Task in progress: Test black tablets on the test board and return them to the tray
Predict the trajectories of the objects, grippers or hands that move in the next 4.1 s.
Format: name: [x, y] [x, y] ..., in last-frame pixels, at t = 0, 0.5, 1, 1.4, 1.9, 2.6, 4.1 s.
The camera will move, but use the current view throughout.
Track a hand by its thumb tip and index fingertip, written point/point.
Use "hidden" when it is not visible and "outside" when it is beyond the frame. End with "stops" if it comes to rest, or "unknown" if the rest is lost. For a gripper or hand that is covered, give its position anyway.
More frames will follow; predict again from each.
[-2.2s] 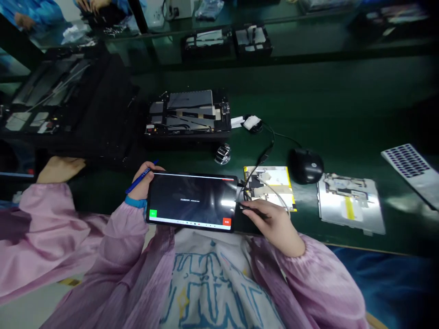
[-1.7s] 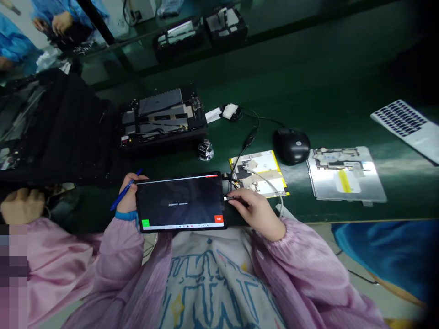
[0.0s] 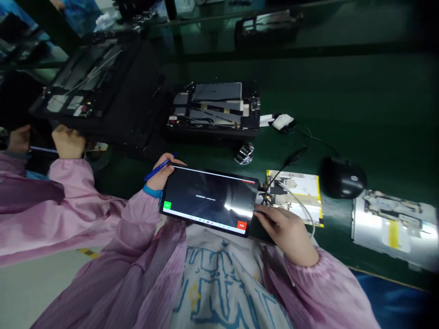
right hand: [257, 214]/[254, 209] [257, 211]/[255, 212] [231, 202]/[232, 178] [174, 238]/[165, 216] [217, 233]/[213, 222] [221, 234]/[240, 214] [222, 224]/[248, 203]

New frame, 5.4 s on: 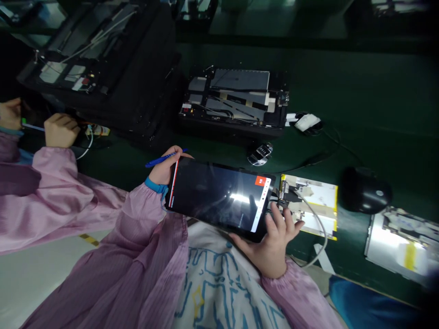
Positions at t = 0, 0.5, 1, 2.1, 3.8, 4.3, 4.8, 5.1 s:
black tablet: [219, 196] [216, 194] [215, 193] [212, 193] [198, 202] [200, 200] [211, 216] [222, 229]
blue pen: [162, 159] [160, 160] [161, 157] [159, 158] [160, 172] [159, 174] [148, 173] [106, 212]
left hand: [181, 151]/[179, 155] [181, 150]/[179, 154] [181, 150]/[178, 153] [179, 150]/[176, 153] [174, 170]/[175, 168] [175, 171]/[175, 169] [172, 178]/[171, 167] [147, 209]/[141, 199]
right hand: [233, 230]/[267, 211] [273, 223]/[308, 205] [290, 197]/[316, 177] [287, 199]/[279, 194] unknown

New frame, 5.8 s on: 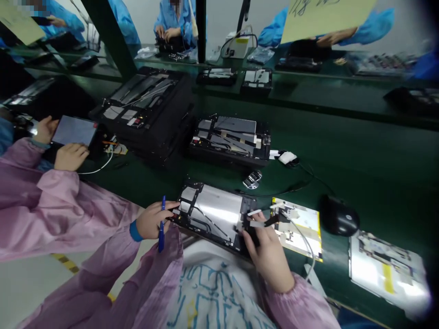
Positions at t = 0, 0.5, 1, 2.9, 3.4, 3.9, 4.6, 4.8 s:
black tablet: [211, 215] [217, 208] [219, 209] [226, 208] [344, 115] [250, 102] [223, 101] [223, 101]
blue pen: [162, 224] [188, 219] [212, 219] [161, 196] [174, 183] [176, 183] [172, 189] [172, 189]
left hand: [168, 218]/[174, 217] [205, 215]/[214, 226] [234, 229]/[234, 229] [169, 189]/[169, 192] [180, 179]/[183, 184] [183, 179]/[185, 185] [182, 185]/[183, 188] [182, 185]/[183, 188]
right hand: [245, 232]/[244, 221] [227, 235]/[225, 224] [261, 188]/[258, 191] [266, 221]/[282, 200] [383, 127]/[418, 120] [272, 118]/[273, 121] [253, 131]/[260, 129] [254, 127]/[265, 125]

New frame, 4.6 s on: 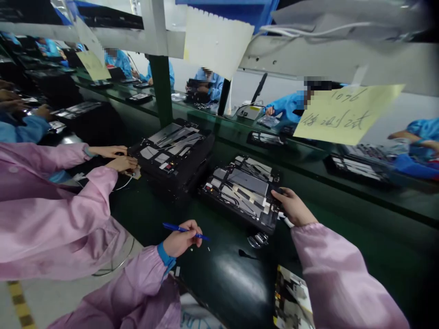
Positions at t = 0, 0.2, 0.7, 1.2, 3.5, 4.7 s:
black tablet: [241, 193] [241, 193] [230, 263] [220, 286] [237, 295] [231, 268]
blue pen: [185, 231] [184, 232] [156, 229] [169, 250] [170, 255] [237, 253]
left hand: [197, 231]/[194, 232] [196, 231]/[194, 232] [178, 222]/[178, 220] [189, 248]/[189, 242] [193, 247]/[187, 241] [242, 254]/[243, 250]
right hand: [268, 190]/[275, 190] [271, 189]/[280, 188] [279, 254]/[282, 248] [238, 298]/[257, 270] [279, 328]/[269, 299] [293, 295]/[297, 275]

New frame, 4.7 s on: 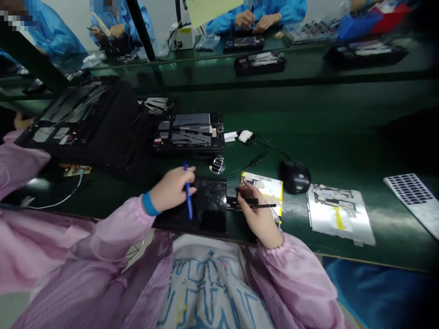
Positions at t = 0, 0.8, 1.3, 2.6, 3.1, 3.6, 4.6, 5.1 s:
blue pen: [188, 192] [239, 202] [242, 202] [236, 196] [238, 198] [239, 198] [236, 204] [239, 207]
left hand: [193, 190]/[192, 187] [242, 197]/[242, 198] [247, 197]/[245, 195] [238, 190]/[240, 192] [238, 191]/[241, 194] [240, 191]/[242, 195] [241, 200]/[241, 199] [241, 202]/[242, 201]
right hand: [239, 197]/[242, 182] [243, 208]/[247, 191] [248, 207]/[248, 193] [248, 205]/[248, 195] [248, 206]/[246, 196] [244, 206]/[240, 196] [258, 207]/[252, 203] [255, 209]/[249, 202]

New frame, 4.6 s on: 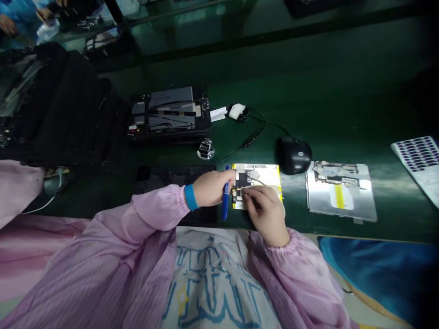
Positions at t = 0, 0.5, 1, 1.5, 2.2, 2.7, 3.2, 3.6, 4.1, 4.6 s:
black tablet: [180, 192] [180, 192] [180, 192] [172, 195] [168, 197] [170, 198] [172, 199] stops
blue pen: [226, 193] [229, 196] [230, 195] [133, 177] [128, 174] [107, 183] [80, 195] hidden hidden hidden
left hand: [229, 189]/[229, 189] [229, 191]/[231, 190] [232, 190]/[231, 189] [141, 169]/[132, 172] [131, 167]/[125, 171] unknown
right hand: [248, 195]/[242, 191] [245, 197]/[238, 190] [243, 196]/[238, 189] [243, 187]/[251, 173] [232, 184]/[236, 168] [232, 178]/[237, 164] [175, 231]/[166, 216] [173, 226]/[167, 209] [164, 228]/[150, 217] [147, 206]/[143, 184]

